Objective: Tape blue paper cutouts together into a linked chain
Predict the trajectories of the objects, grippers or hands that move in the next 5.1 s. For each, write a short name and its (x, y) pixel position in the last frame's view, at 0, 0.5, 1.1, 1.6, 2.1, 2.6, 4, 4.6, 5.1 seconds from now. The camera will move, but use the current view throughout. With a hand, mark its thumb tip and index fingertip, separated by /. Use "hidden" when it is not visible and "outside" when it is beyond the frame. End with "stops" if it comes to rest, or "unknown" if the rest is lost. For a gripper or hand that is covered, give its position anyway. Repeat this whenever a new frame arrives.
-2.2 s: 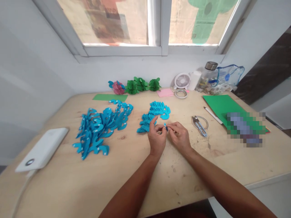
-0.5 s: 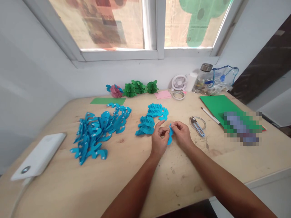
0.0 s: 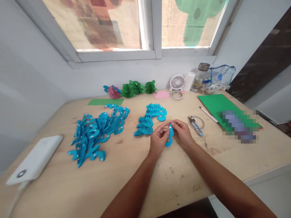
curved blue paper cutout: (170, 136) (170, 145) (174, 142) (171, 144) (164, 131) (168, 127) (166, 127) stops
left hand: (170, 132)/(168, 123) (170, 132)/(169, 124) (171, 138)/(172, 134) (167, 144)/(169, 143) (163, 129)/(160, 130) (169, 131)/(168, 130) (167, 129)/(167, 130) (165, 131)/(167, 132) (164, 131)/(166, 133)
right hand: (171, 124)/(170, 125) (169, 125)/(170, 127) (173, 122)/(174, 124) (173, 121)/(173, 124) (168, 126)/(169, 127) (169, 125)/(170, 126) (167, 128)/(167, 129) (168, 130)/(166, 132) (167, 129)/(165, 132)

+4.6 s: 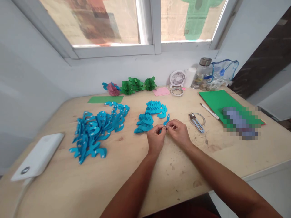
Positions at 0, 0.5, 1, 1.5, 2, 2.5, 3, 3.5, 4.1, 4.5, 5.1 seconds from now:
curved blue paper cutout: (166, 123) (165, 124) (166, 123) (169, 121) (168, 121) (164, 122) (160, 126) stops
thread snips: (197, 123) (197, 123) (197, 123) (197, 123) (194, 119) (188, 121) (173, 128) (172, 130) (170, 130) (172, 129) (189, 119)
left hand: (166, 128)/(167, 129) (164, 128)/(166, 130) (166, 126)/(167, 127) (169, 128)/(169, 127) (168, 128)/(167, 127) (166, 127)/(167, 125) (166, 126)/(166, 122) (166, 126)/(167, 122) (166, 126)/(166, 125) (165, 126)/(166, 127) (168, 128)/(168, 129)
right hand: (168, 127)/(166, 129) (168, 126)/(165, 129) (168, 125)/(166, 126) (176, 118)/(174, 119) (196, 115)/(195, 115) (188, 115)/(188, 111) (173, 123)/(171, 117) (170, 125)/(169, 118) (170, 126)/(168, 119) (172, 124)/(171, 117) (186, 115)/(185, 113)

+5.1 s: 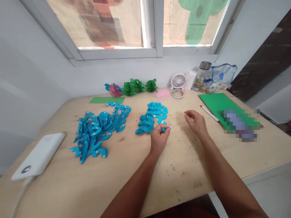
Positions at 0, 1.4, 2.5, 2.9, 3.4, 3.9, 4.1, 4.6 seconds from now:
curved blue paper cutout: (162, 127) (167, 124) (171, 119) (171, 120) stops
thread snips: (189, 120) (198, 123) stops
left hand: (169, 128)/(169, 129) (169, 131)/(165, 120) (168, 129)/(170, 129) (169, 130)/(170, 131) stops
right hand: (187, 116)/(185, 114) (170, 128)/(171, 130) stops

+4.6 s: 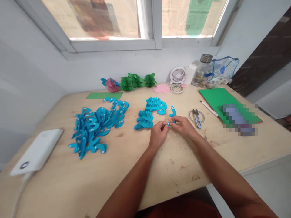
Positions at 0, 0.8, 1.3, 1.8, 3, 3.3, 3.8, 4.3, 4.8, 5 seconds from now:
curved blue paper cutout: (172, 116) (172, 116) (172, 116) (171, 115) (169, 116) (170, 115) (170, 116) (171, 117) (165, 121) (165, 120)
left hand: (168, 126)/(169, 128) (168, 126)/(170, 127) (168, 126)/(169, 128) (167, 125)/(168, 127) (169, 123)/(168, 126) (169, 123)/(168, 122) (170, 126)/(170, 121) (172, 127)/(171, 120) (165, 121)/(164, 117) (165, 121)/(164, 118)
right hand: (171, 124)/(170, 125) (171, 124)/(170, 125) (170, 124)/(169, 125) (170, 123)/(169, 125) (170, 119)/(170, 124) (170, 119)/(172, 124) (171, 117)/(173, 124) (174, 116)/(175, 123) (166, 123)/(168, 128) (166, 124)/(168, 129)

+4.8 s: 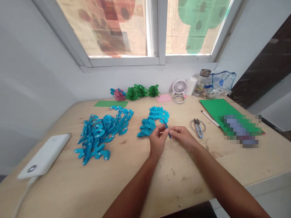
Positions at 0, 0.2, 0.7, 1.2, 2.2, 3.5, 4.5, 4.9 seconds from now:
curved blue paper cutout: (167, 129) (167, 128) (167, 129) (166, 130) (169, 138) (166, 136) (166, 139) (162, 142)
thread snips: (199, 128) (199, 128) (199, 128) (199, 128) (199, 128) (196, 120) (197, 123) (180, 135)
thin white tape roll: (198, 126) (198, 126) (198, 126) (198, 126) (198, 126) (196, 127) (181, 121) (167, 136)
left hand: (167, 129)/(166, 126) (167, 129)/(166, 127) (166, 129)/(166, 127) (165, 129)/(165, 126) (170, 131)/(169, 131) (168, 131)/(167, 124) (167, 128)/(173, 131) (167, 128)/(169, 129)
right hand: (168, 131)/(170, 137) (168, 132)/(170, 138) (169, 131)/(169, 136) (169, 133)/(170, 138) (172, 134)/(177, 139) (195, 121)/(197, 116) (186, 124)/(185, 113) (174, 139)/(169, 131)

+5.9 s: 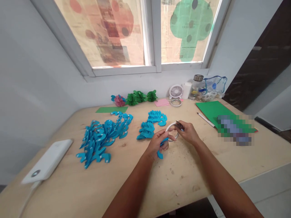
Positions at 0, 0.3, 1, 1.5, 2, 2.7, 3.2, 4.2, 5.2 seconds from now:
curved blue paper cutout: (162, 147) (161, 146) (160, 153) (161, 152) (161, 153) (161, 154) (161, 154) (160, 151) (161, 152)
thread snips: (179, 127) (180, 125) (180, 128) (178, 130) (182, 127) (185, 123) (184, 123) (178, 124) (172, 124)
thin white tape roll: (172, 131) (172, 130) (172, 129) (172, 130) (171, 130) (172, 130) (171, 129) (165, 127) (168, 129)
left hand: (169, 132)/(173, 129) (167, 131)/(172, 129) (171, 133)/(173, 132) (170, 133)/(171, 131) (169, 133)/(171, 128) (171, 133)/(172, 127) (168, 132)/(170, 128) (164, 129)/(165, 125) (166, 130)/(167, 126)
right hand: (175, 128)/(174, 129) (175, 127)/(174, 125) (176, 132)/(179, 135) (174, 134)/(178, 138) (175, 130)/(175, 133) (176, 125)/(176, 127) (179, 122)/(179, 120) (175, 124)/(173, 126) (172, 125)/(170, 130)

